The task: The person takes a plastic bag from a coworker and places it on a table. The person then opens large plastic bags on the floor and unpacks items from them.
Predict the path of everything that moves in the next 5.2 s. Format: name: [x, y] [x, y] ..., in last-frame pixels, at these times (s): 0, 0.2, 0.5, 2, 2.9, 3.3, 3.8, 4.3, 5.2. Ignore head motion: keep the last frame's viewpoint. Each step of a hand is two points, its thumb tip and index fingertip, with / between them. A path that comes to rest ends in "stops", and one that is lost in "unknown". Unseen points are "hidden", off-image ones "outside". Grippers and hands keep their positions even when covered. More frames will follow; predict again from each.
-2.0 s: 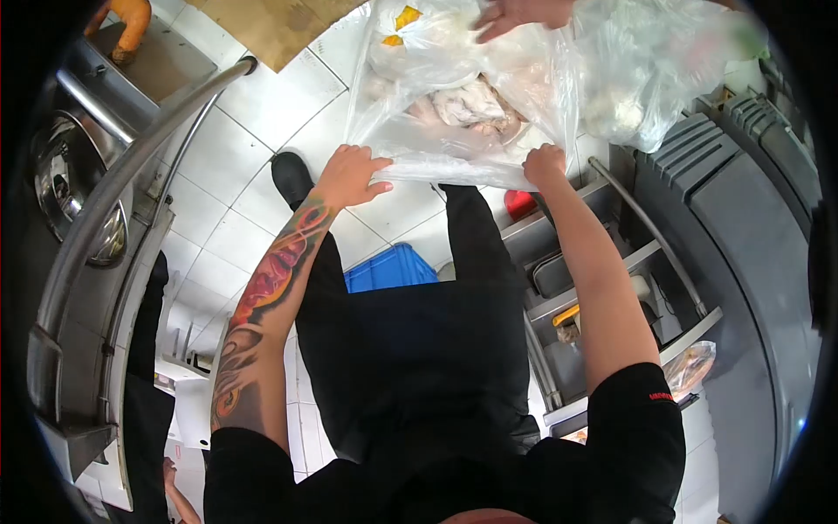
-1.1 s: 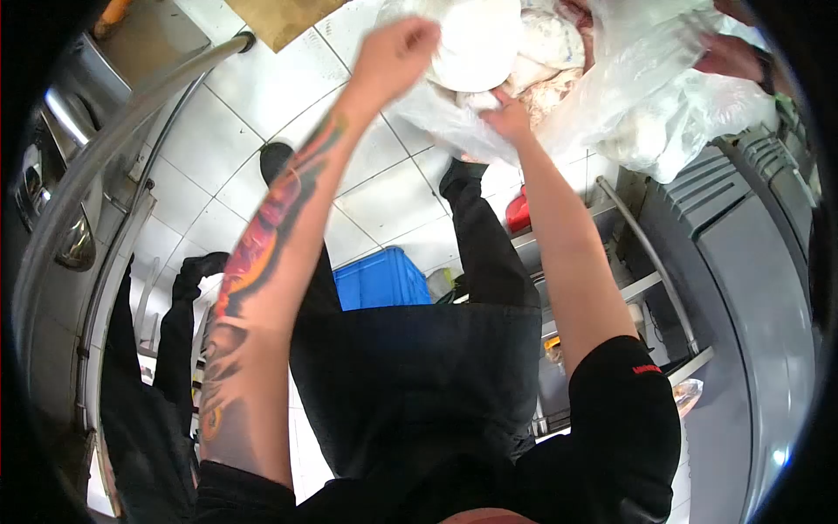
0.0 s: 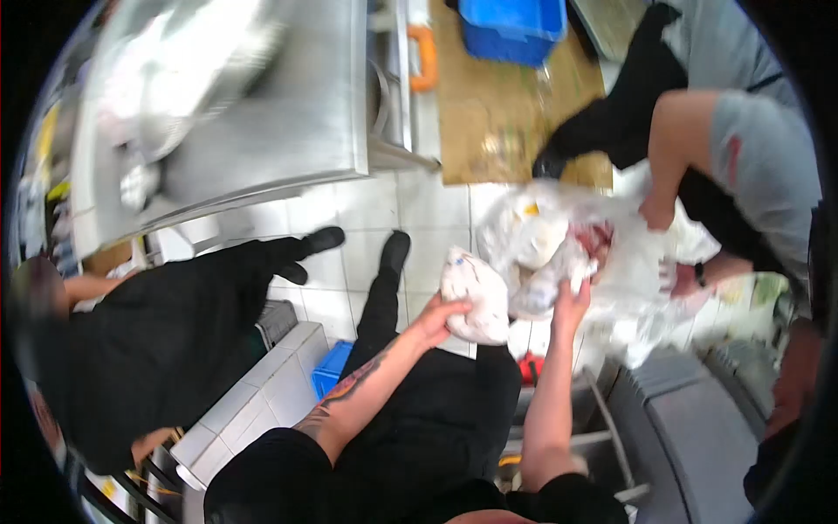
large clear bag of raw meat: [576, 255] [576, 255] [576, 255] [542, 274] [533, 260] [529, 256] [542, 249] stops
white food packet: [474, 297] [401, 280] hidden hidden hidden hidden hidden hidden hidden
white knotted food packet: [550, 282] [540, 193] hidden hidden hidden hidden hidden hidden hidden
white food packet with blue print: hidden hidden hidden hidden [500, 248] [501, 239] [513, 265] [365, 284] hidden
left hand: [468, 304]/[470, 278] [365, 304]/[338, 219] unknown
right hand: [565, 277]/[574, 265] [536, 260]/[564, 220] unknown

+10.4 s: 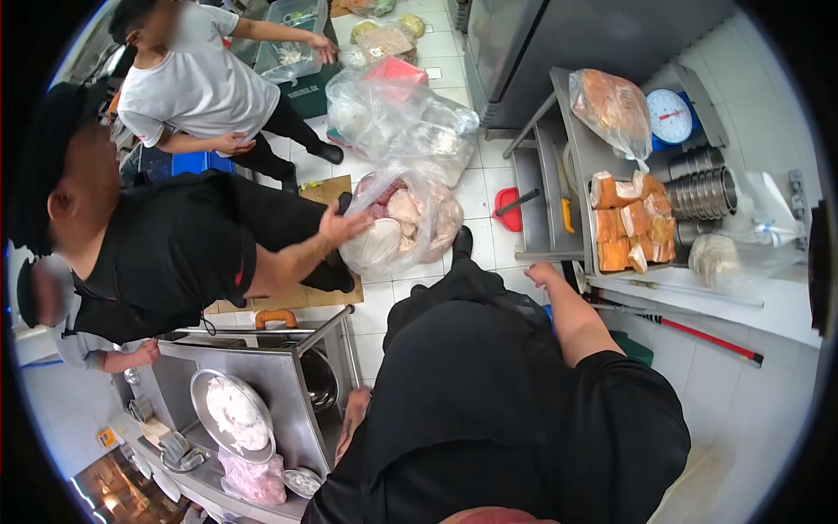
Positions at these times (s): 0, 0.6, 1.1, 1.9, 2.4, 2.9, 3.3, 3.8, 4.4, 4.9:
left hand: [367, 379]/[367, 382] [355, 338]/[350, 335] [400, 350]/[397, 351] [381, 321]/[381, 321] [336, 332]/[330, 326] [294, 352]/[272, 352] [296, 350]/[274, 350] [295, 350]/[273, 355] [381, 236]/[357, 227] [386, 131]/[374, 125]
right hand: [523, 267]/[530, 269] [474, 214]/[481, 212] [511, 205]/[516, 207] [508, 199]/[511, 200] [517, 225]/[520, 224] [376, 151]/[376, 140] [528, 195]/[532, 191] [531, 219]/[531, 213] [523, 158]/[520, 156] [522, 174]/[521, 177]

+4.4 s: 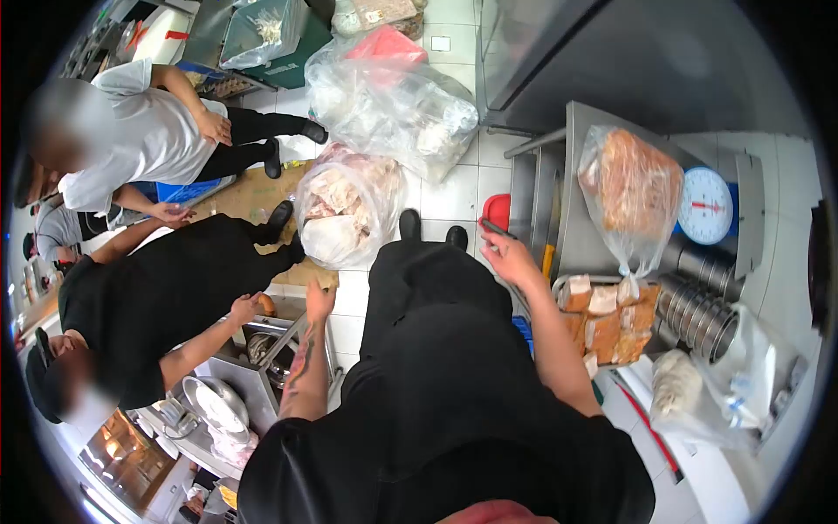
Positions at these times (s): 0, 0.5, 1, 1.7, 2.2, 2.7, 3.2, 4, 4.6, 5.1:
clear bag of pale wrapped goods: [412, 118] [410, 118] [416, 121] [434, 142] [443, 180] [450, 217] [439, 221] [451, 271] [451, 309] [404, 442]
left hand: [333, 281]/[312, 268] [363, 129]/[352, 120] [422, 143]/[426, 147] [342, 215]/[344, 214] [345, 306]/[344, 300] [309, 207]/[301, 189] [346, 166]/[341, 143] [446, 316]/[437, 319] [337, 412]/[338, 402] [284, 440]/[268, 432]
right hand: [484, 247]/[486, 235] [488, 249]/[488, 246] [443, 163]/[436, 173] [477, 193]/[471, 192] [487, 250]/[484, 250] [486, 289]/[487, 288] [468, 301]/[475, 297] [468, 344]/[464, 350] [483, 391]/[486, 389] [291, 453]/[289, 435]

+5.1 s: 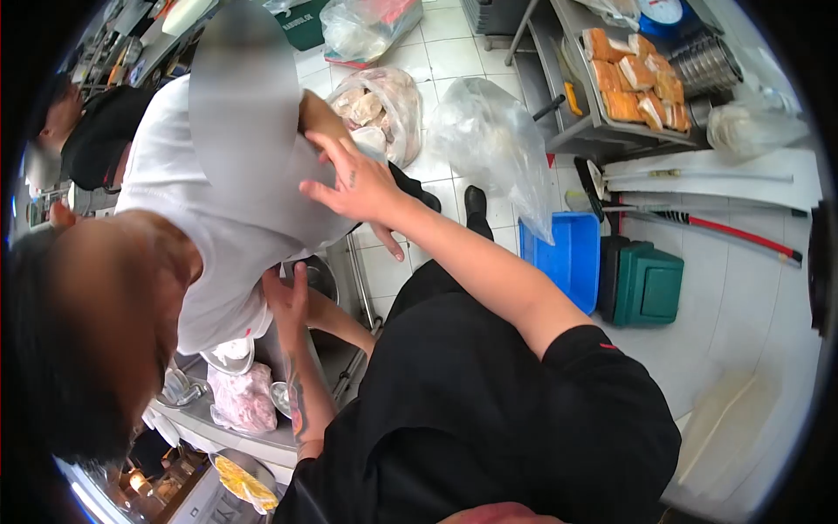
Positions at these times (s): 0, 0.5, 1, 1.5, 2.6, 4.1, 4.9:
clear bag of pale wrapped goods: [487, 138] [487, 138] [562, 146] [478, 127] stops
left hand: [298, 260]/[275, 246] [413, 251]/[395, 203] [556, 211]/[558, 199] [529, 241]/[531, 230] [454, 174]/[429, 163] [442, 309]/[438, 305] [367, 249]/[366, 252]
right hand: [309, 185]/[316, 138] [339, 91]/[336, 87] [597, 187]/[590, 188] [551, 329]/[549, 327] [540, 278]/[540, 275] [612, 219]/[608, 224] [581, 264]/[580, 275]

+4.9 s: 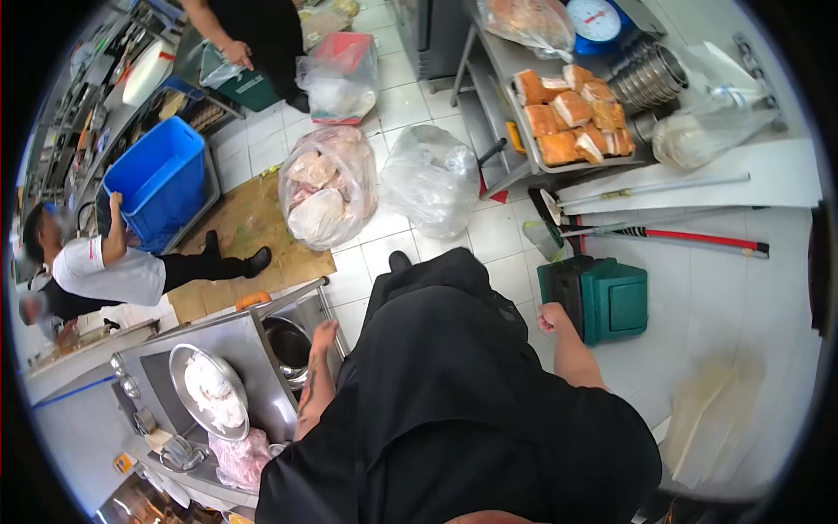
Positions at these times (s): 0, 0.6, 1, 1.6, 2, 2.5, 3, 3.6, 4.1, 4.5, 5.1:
clear bag with red packages: [340, 79] [340, 79] [340, 79] [340, 79] [340, 79] [340, 79] [343, 82] [353, 87] [377, 87] [397, 101] [402, 109]
left hand: [335, 318]/[335, 319] [342, 278]/[337, 279] [307, 304]/[296, 300] [260, 303]/[255, 298] [257, 294]/[254, 297] [245, 281]/[244, 281] [246, 277]/[245, 276] [248, 280]/[248, 280] [249, 283]/[248, 284] [248, 283]/[247, 283] [243, 281]/[242, 282]
right hand: [538, 302]/[538, 312] [516, 240]/[515, 244] [508, 200]/[508, 204] [500, 226]/[500, 231] [480, 219]/[482, 223] [415, 183]/[421, 180] [377, 122]/[377, 106] [359, 105]/[362, 107] [426, 94]/[431, 93] [460, 99]/[464, 96] [364, 171]/[362, 168]

